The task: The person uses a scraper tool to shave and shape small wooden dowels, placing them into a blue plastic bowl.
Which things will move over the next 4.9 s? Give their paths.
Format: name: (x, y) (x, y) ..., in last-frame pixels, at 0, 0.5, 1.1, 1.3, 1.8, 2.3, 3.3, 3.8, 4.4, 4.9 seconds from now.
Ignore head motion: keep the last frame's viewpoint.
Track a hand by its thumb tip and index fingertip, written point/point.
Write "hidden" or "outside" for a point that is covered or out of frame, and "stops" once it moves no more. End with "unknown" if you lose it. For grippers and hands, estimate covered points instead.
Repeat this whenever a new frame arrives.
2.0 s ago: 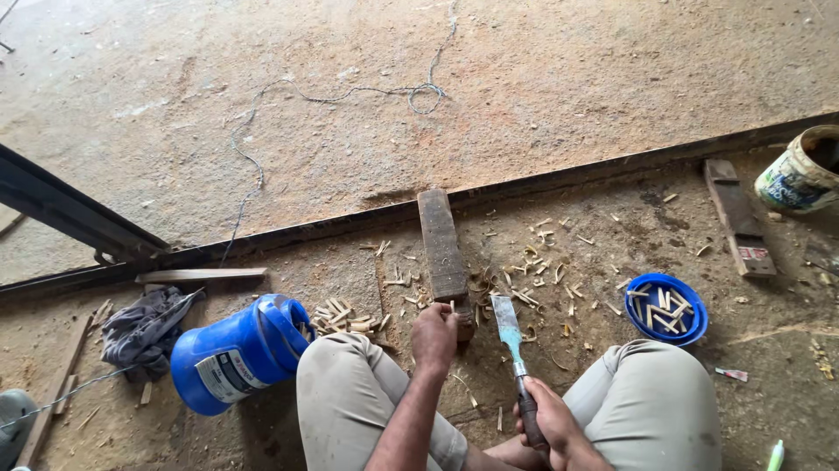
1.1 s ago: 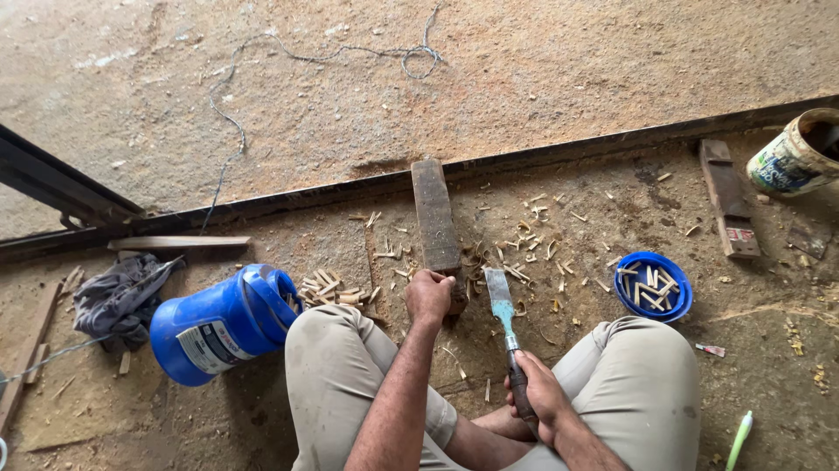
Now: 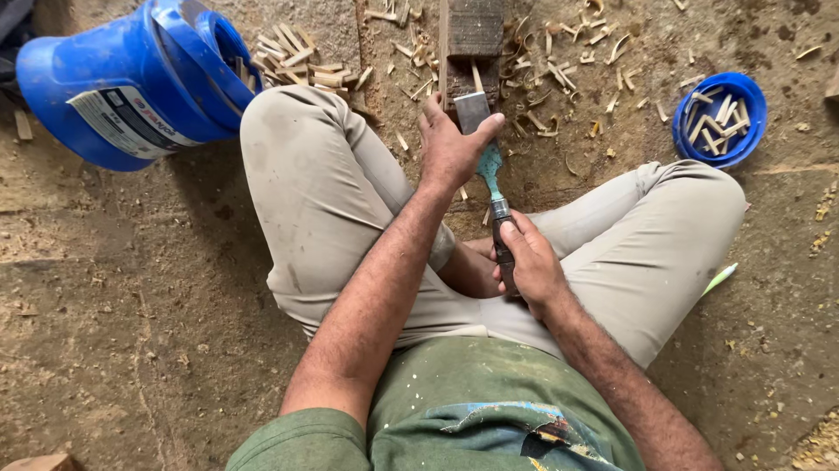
chisel with teal neck and dark wooden handle: (497, 196) (488, 189) (492, 188) (566, 166) (541, 156) (545, 157) (550, 200) stops
small wooden dowel: (477, 79) (477, 79) (477, 79) (477, 79) (501, 115) hidden hidden hidden hidden hidden
left hand: (499, 119)/(430, 93) (497, 106)/(418, 70) (455, 78)/(398, 76) (448, 96)/(425, 89) (497, 131)/(502, 114) (513, 160)/(515, 149) (483, 259)/(477, 242) (514, 254)/(508, 241) (513, 257)/(507, 242) (506, 259)/(501, 244)
right hand: (507, 226)/(496, 216) (497, 218)/(487, 209) (502, 218)/(487, 220) (553, 218)/(538, 208) (530, 179)/(555, 177) (543, 170)/(555, 147) (632, 154)/(662, 130) (679, 153)/(684, 156) (684, 172)/(683, 164) (675, 184)/(678, 177)

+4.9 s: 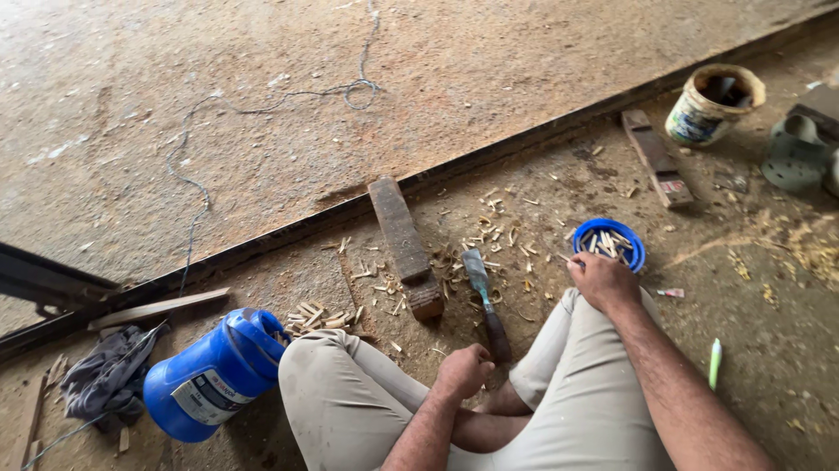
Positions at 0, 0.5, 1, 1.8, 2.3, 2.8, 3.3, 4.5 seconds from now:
left hand: (491, 367)/(485, 358) (489, 366)/(482, 357) (470, 352)/(468, 344) (583, 399)/(573, 397) (459, 358)/(452, 356) (485, 369)/(477, 367) (476, 379)/(467, 382) (327, 334)/(308, 305)
right hand: (572, 264)/(575, 260) (571, 279)/(574, 276) (559, 297)/(553, 288) unknown

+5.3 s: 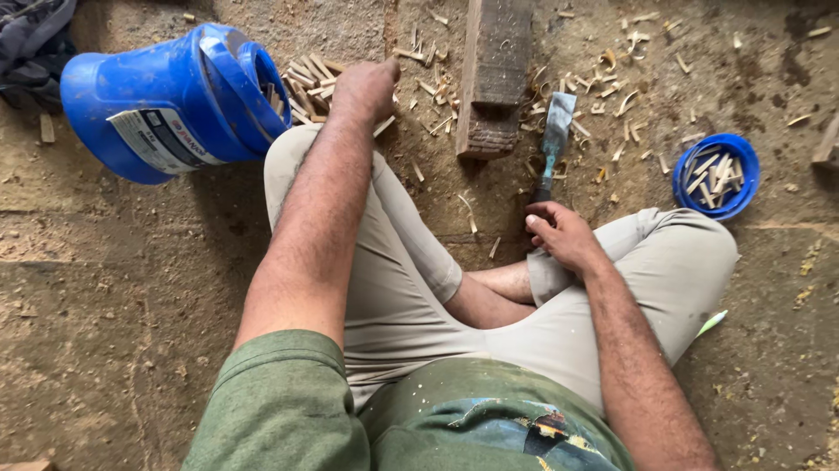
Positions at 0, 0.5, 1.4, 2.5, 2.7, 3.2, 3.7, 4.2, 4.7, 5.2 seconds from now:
left hand: (383, 97)/(386, 78) (409, 116)/(412, 117) (422, 139)/(417, 138) (490, 211)/(488, 198) (485, 205)/(490, 195) (493, 225)/(489, 208) (493, 224)/(490, 211) (491, 222)/(490, 210) (488, 220)/(485, 206) (477, 213)/(494, 204)
right hand: (530, 221)/(528, 210) (548, 250)/(546, 242) (548, 255)/(548, 246) (539, 243)/(537, 236) (529, 237)/(529, 227) (538, 252)/(538, 242) (540, 250)/(538, 241) (549, 238)/(569, 202) (539, 245)/(540, 227) (532, 242)/(534, 226)

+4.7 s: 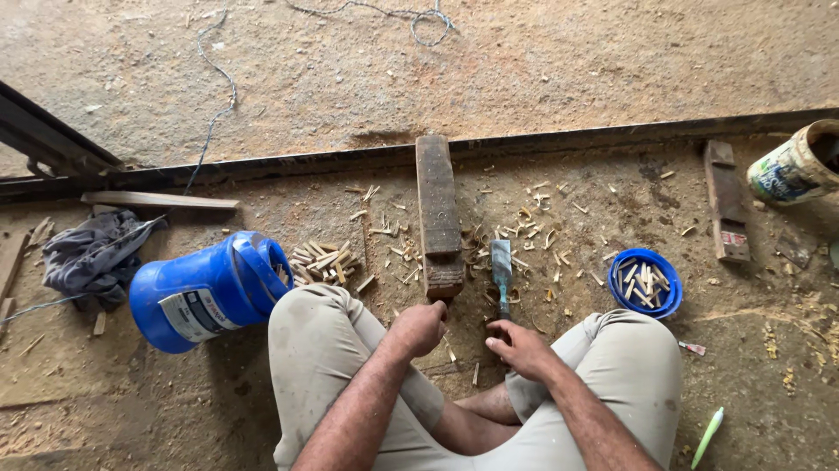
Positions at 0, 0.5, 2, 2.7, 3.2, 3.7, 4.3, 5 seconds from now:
right hand: (489, 341)/(489, 326) (484, 340)/(485, 325) (592, 327)/(736, 238) (539, 367)/(661, 298) (506, 381)/(613, 297) (428, 448)/(506, 290) outside/(340, 402) outside/(324, 424)

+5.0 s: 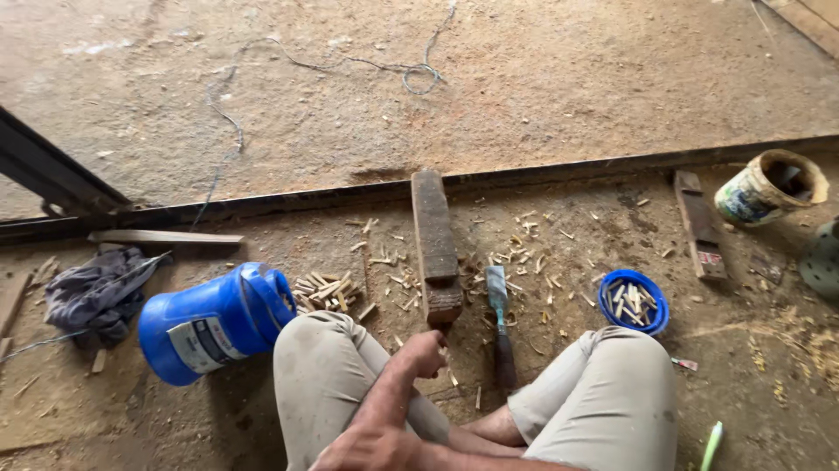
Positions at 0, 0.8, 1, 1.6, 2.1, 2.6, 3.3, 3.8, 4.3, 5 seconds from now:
chisel with teal neck and dark wooden handle: (501, 327) (501, 327) (501, 327) (501, 327) (501, 327) (501, 327) (484, 295) (491, 317) (483, 330) (484, 325)
small wooden dowel: hidden hidden hidden hidden hidden hidden (434, 292) (434, 279) (427, 284) (410, 277)
left hand: (444, 363)/(443, 345) (437, 368)/(439, 354) (433, 367)/(438, 356) (434, 367)/(436, 359) (435, 366)/(433, 356) (437, 347)/(435, 332) (432, 294)/(440, 296) (435, 291)/(434, 287) (427, 293)/(425, 274) (405, 285)/(403, 281)
right hand: outside/(328, 434) (365, 463)/(358, 419) (367, 463)/(360, 422) (396, 444)/(382, 388) (396, 410)/(387, 377) (468, 324)/(476, 314) (473, 315)/(487, 305) (493, 344)/(486, 333) (475, 348)/(474, 344) (477, 343)/(475, 343)

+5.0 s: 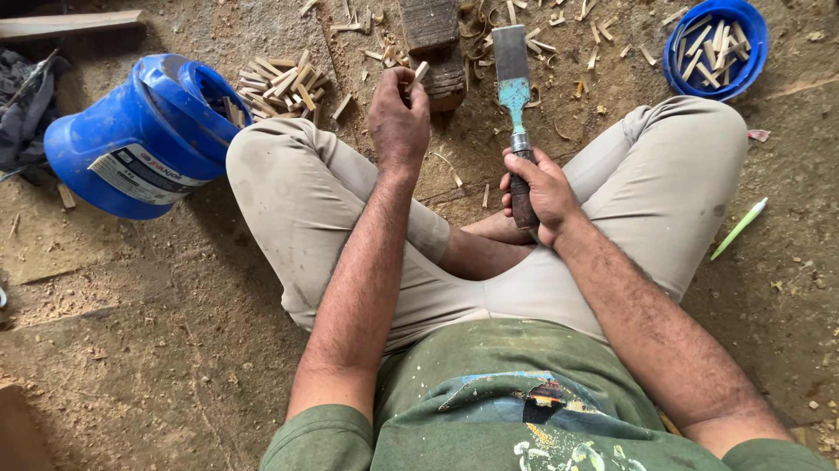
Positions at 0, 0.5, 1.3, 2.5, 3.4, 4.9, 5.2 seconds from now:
chisel with teal neck and dark wooden handle: (519, 133) (522, 151) (568, 157) (550, 164) (544, 162) (558, 154) (558, 155)
small wooden dowel: (418, 75) (431, 83) hidden (452, 97) (458, 93) stops
left hand: (414, 87)/(410, 82) (428, 96)/(422, 91) (457, 111)/(448, 108) (456, 101)/(446, 104) (484, 125)/(475, 141) (512, 153)/(516, 179) (511, 151)/(511, 166)
right hand: (509, 157)/(507, 156) (515, 169)/(513, 170) (558, 171)/(543, 167) (536, 183)/(533, 179) (533, 178)/(529, 173) (549, 177)/(542, 169) (549, 178)/(541, 170)

